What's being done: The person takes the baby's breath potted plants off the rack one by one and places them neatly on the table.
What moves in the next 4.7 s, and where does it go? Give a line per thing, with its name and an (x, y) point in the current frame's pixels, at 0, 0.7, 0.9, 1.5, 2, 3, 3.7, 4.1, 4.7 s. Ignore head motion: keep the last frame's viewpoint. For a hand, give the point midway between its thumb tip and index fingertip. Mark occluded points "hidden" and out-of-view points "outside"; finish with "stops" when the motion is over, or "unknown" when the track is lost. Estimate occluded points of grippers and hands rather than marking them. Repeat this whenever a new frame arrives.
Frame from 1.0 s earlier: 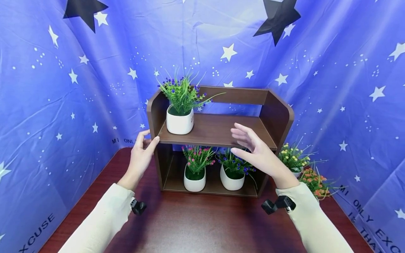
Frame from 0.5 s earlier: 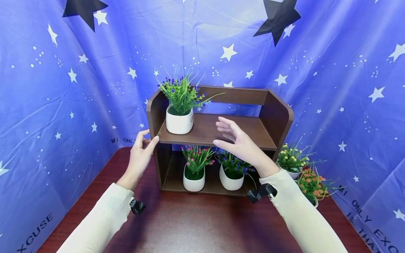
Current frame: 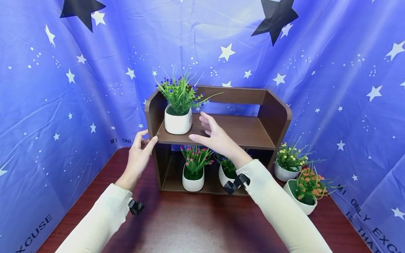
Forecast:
purple-flowered plant in white pot: (178, 111) (178, 111) (178, 111) (178, 112) (179, 111) (182, 110) (186, 114) (194, 117) (204, 123)
right hand: (199, 123) (189, 114) (187, 113) (185, 114) (185, 114) (185, 114) (190, 121) (197, 126) (208, 135)

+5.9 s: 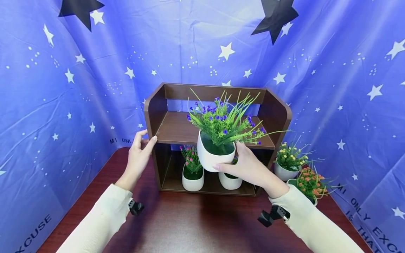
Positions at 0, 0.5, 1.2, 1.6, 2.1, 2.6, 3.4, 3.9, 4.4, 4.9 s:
purple-flowered plant in white pot: (218, 139) (227, 151) (244, 161) (254, 169) (263, 182) (269, 190) (268, 203) (270, 206) (271, 209) (271, 209)
right hand: (222, 155) (229, 171) (247, 183) (257, 190) (270, 200) (275, 205) (272, 214) (275, 216) (276, 217) (283, 231)

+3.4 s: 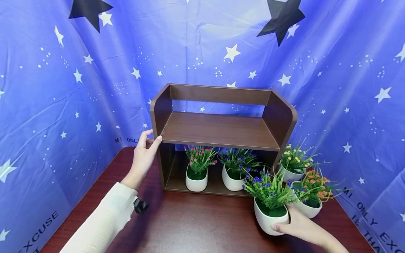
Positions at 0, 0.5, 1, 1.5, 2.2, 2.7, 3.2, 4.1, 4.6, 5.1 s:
right hand: (276, 216) (278, 218) (280, 220) (286, 233) (290, 230) (292, 206) (294, 193) (297, 164) (294, 149) (290, 138)

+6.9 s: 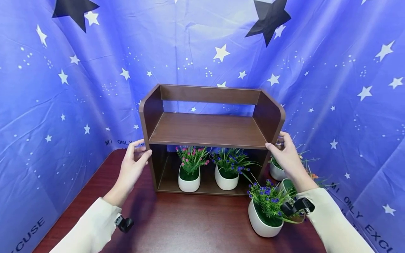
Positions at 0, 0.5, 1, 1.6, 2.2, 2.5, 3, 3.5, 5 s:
left hand: (149, 147) (153, 163) (172, 174) (205, 185) (219, 178) (222, 175) (226, 172) (230, 171) (228, 176)

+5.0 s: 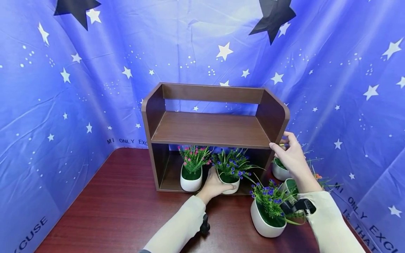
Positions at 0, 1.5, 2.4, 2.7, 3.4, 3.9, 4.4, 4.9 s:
purple-flowered plant in white pot: (229, 175) (227, 198) (224, 210) stops
left hand: (230, 176) (226, 200) (227, 212) (228, 214) (218, 207) (209, 196) (195, 188) (187, 179)

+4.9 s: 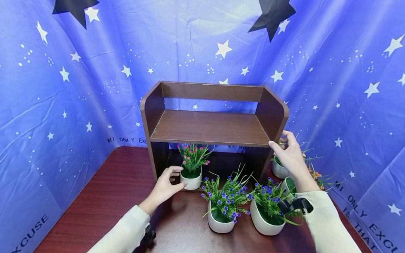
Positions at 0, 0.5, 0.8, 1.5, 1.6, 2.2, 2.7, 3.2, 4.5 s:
pink-flowered plant in white pot: (192, 169) (192, 169) (191, 170) (191, 170) (191, 170) (191, 171) (190, 174) (186, 180) (176, 197)
left hand: (187, 177) (188, 170) (191, 169) (193, 169) (193, 170) (192, 171) (191, 175) (186, 182) (177, 200)

